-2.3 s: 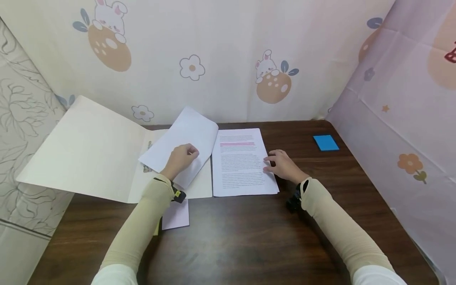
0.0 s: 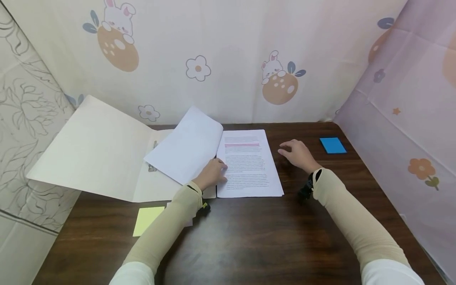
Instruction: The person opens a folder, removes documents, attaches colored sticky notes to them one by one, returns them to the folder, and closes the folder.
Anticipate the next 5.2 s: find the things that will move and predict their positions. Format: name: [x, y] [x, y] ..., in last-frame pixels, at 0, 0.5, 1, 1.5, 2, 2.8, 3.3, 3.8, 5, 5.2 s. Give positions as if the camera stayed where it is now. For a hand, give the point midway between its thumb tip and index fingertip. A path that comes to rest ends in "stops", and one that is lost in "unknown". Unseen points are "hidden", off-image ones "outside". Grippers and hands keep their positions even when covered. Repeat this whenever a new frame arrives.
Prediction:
blue sticky note pad: [333, 145] [333, 145] [333, 145] [332, 144] [332, 144] [333, 149] [331, 153] [327, 153] [305, 149] [302, 150]
right hand: [287, 149] [307, 143] [326, 145] [335, 145] [335, 144] [344, 149] [343, 156] [345, 154] [321, 145] [317, 145]

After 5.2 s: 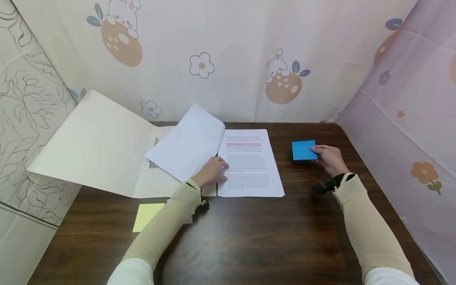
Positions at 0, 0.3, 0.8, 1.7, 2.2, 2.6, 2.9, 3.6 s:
blue sticky note pad: [304, 150] [300, 149] [291, 148] [270, 154] [263, 156] [256, 159] [251, 161] [250, 162]
left hand: [234, 173] [234, 173] [236, 172] [236, 170] [241, 164] [247, 156] stops
right hand: [319, 146] [316, 146] [306, 145] [286, 150] [278, 153] [271, 156] [267, 158] [262, 158]

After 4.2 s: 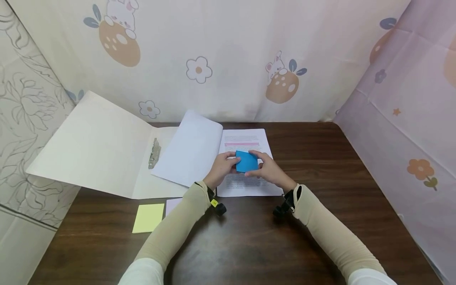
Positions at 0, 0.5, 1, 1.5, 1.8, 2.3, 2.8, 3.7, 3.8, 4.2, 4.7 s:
blue sticky note pad: [247, 162] [246, 165] [247, 165] [244, 166] [243, 166] [242, 167] [242, 168] [241, 170] [240, 170] [227, 160] [227, 161]
single blue sticky note: hidden [246, 156] [250, 155] [244, 158] [245, 160] [244, 159] [245, 161] [251, 157] [251, 157] [261, 155] [261, 155]
left hand: [247, 157] [245, 154] [246, 157] [243, 156] [243, 156] [242, 157] [243, 158] [242, 162] [242, 162] [228, 156] [227, 153]
right hand: [253, 162] [258, 159] [260, 159] [259, 157] [261, 159] [262, 162] [260, 162] [266, 159] [267, 159] [275, 155] [274, 155]

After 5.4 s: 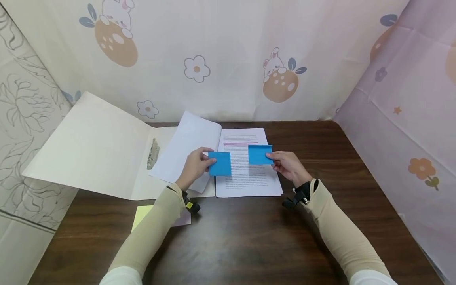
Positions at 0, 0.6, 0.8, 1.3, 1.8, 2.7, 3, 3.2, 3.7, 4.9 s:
blue sticky note pad: [219, 164] [216, 173] [214, 175] [210, 187] [208, 202] [204, 211] [203, 212] stops
single blue sticky note: [260, 155] [261, 155] [261, 156] [261, 156] [261, 157] [261, 158] [261, 158] [261, 158] [257, 158] [250, 158]
left hand: [221, 156] [217, 164] [217, 167] [214, 178] [212, 193] [207, 205] [205, 207] [207, 203] [215, 181] [238, 157]
right hand: [275, 155] [275, 155] [275, 155] [275, 156] [275, 157] [276, 158] [275, 158] [275, 158] [272, 158] [264, 158]

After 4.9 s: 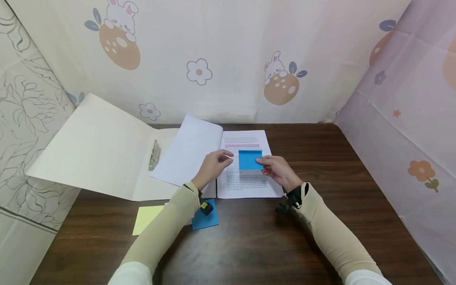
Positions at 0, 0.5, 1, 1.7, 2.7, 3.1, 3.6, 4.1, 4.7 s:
right hand: [265, 160] [264, 160] [265, 157] [262, 161] [258, 161] [249, 160] [255, 159] [262, 160] [261, 160]

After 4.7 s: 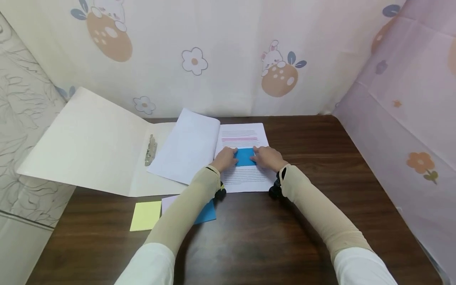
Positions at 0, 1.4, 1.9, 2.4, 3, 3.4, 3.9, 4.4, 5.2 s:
white document top pages: [186, 147] [186, 147] [186, 147] [186, 147] [191, 150] [192, 151] [198, 152] [209, 153] [238, 150]
left hand: [245, 154] [216, 143] [190, 141] [177, 143] [173, 144] [174, 147] [183, 147] [200, 147] [228, 152]
right hand: [259, 153] [274, 158] [274, 158] [275, 159] [275, 161] [275, 160] [275, 161] [275, 161] [278, 154]

